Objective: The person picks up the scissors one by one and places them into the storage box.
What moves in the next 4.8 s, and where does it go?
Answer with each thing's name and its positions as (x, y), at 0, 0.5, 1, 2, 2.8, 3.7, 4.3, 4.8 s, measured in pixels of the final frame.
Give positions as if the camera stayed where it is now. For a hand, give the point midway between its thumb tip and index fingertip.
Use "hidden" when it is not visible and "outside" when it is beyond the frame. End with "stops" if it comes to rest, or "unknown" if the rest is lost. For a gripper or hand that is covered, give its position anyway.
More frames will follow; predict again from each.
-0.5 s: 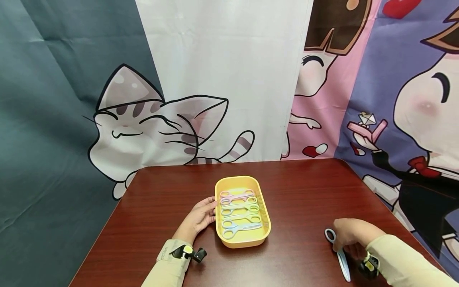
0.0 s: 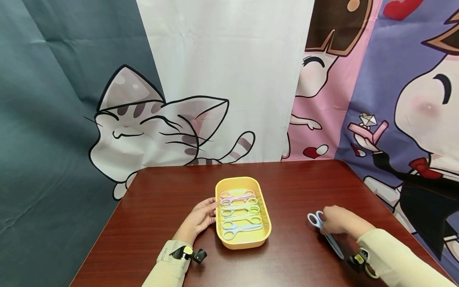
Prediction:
light blue scissors: (326, 233) (272, 194) (236, 207) (238, 215) stops
green scissors: hidden hidden hidden hidden hidden (367, 254) (337, 226) (314, 206)
right hand: (327, 230) (273, 199) (240, 210) (240, 218) (243, 211) (355, 236) unknown

